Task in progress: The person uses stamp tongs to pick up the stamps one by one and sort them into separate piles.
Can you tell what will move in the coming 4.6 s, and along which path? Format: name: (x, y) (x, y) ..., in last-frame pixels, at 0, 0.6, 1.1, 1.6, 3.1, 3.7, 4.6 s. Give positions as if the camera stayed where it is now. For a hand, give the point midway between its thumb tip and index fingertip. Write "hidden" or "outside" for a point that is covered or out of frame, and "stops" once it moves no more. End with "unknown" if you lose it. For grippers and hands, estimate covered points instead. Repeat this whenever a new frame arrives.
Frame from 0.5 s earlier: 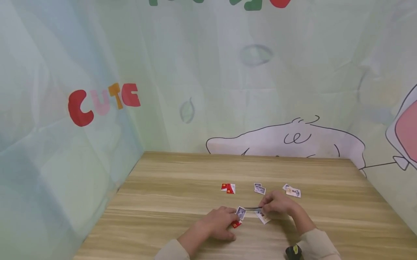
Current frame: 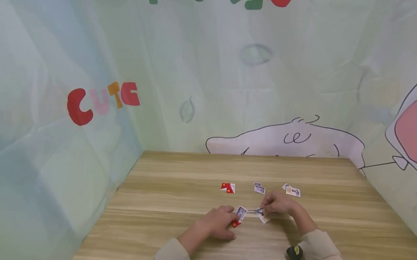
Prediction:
metal stamp tongs: (257, 210) (261, 210) (267, 209) (274, 206) (277, 196) (279, 194) (278, 187)
blue-gray stamp: (242, 212) (243, 210) (249, 207) (256, 201) (262, 189) stops
left hand: (229, 227) (228, 226) (233, 227) (238, 226) (254, 230) stops
right hand: (254, 209) (259, 210) (264, 210) (270, 206) (274, 196) (275, 196) (274, 189)

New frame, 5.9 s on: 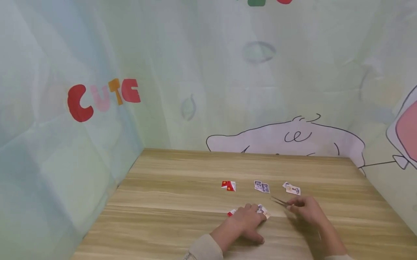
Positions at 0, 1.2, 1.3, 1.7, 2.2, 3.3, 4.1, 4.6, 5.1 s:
metal stamp tongs: (282, 202) (284, 219) (284, 220) (281, 217) (280, 216) (294, 216) (301, 210) (304, 204) (309, 202)
beige illustrated stamp: (264, 212) (265, 211) (265, 211) (264, 211) (264, 210) (276, 208) (284, 200) (288, 194) (291, 191)
left hand: (256, 229) (256, 228) (256, 228) (256, 228) (256, 228) (244, 228) (229, 228) (226, 232) (227, 235)
right hand: (279, 205) (283, 221) (282, 221) (279, 218) (278, 217) (291, 218) (298, 211) (302, 207) (305, 205)

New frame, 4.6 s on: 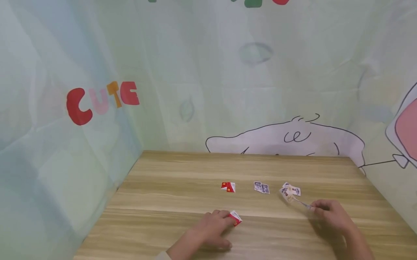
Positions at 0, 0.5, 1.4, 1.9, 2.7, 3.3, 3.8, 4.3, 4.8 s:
metal stamp tongs: (304, 204) (309, 203) (314, 196) (314, 197) (314, 198) (303, 201) (292, 204) (280, 208) (271, 210)
beige illustrated stamp: (287, 194) (291, 191) (298, 189) stops
right hand: (302, 207) (306, 205) (311, 199) (311, 198) (312, 202) (301, 205) (290, 208) (278, 211) (269, 213)

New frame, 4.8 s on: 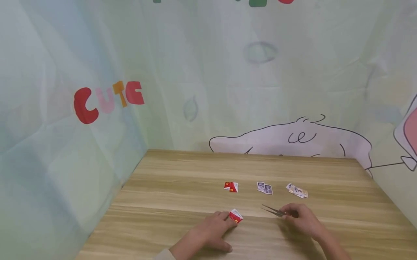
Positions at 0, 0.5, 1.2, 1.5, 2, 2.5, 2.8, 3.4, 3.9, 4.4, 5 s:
metal stamp tongs: (274, 211) (267, 217) (256, 215) (252, 215) (252, 217) (253, 217) (252, 214) (248, 206) (247, 200) (245, 197) (245, 194)
red and white stamp: (236, 216) (236, 216) (236, 217) (236, 216) (236, 216) (236, 215) (236, 210) (234, 202) (233, 194) (232, 190) (233, 191)
left hand: (228, 235) (228, 235) (227, 235) (228, 235) (227, 236) (226, 236) (225, 229) (221, 220) (217, 213) (215, 209) (215, 209)
right hand: (272, 214) (265, 218) (254, 216) (250, 215) (249, 216) (251, 217) (251, 214) (247, 207) (245, 201) (242, 198) (243, 196)

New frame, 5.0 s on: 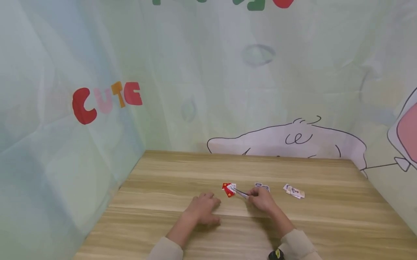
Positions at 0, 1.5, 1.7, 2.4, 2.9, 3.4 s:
metal stamp tongs: (243, 194) (260, 205) (264, 207) (285, 213) (294, 214) (298, 216)
left hand: (213, 210) (221, 217) (223, 218) (230, 221) (239, 227) (244, 230)
right hand: (240, 196) (258, 212) (261, 213) (281, 221) (289, 221) (292, 223)

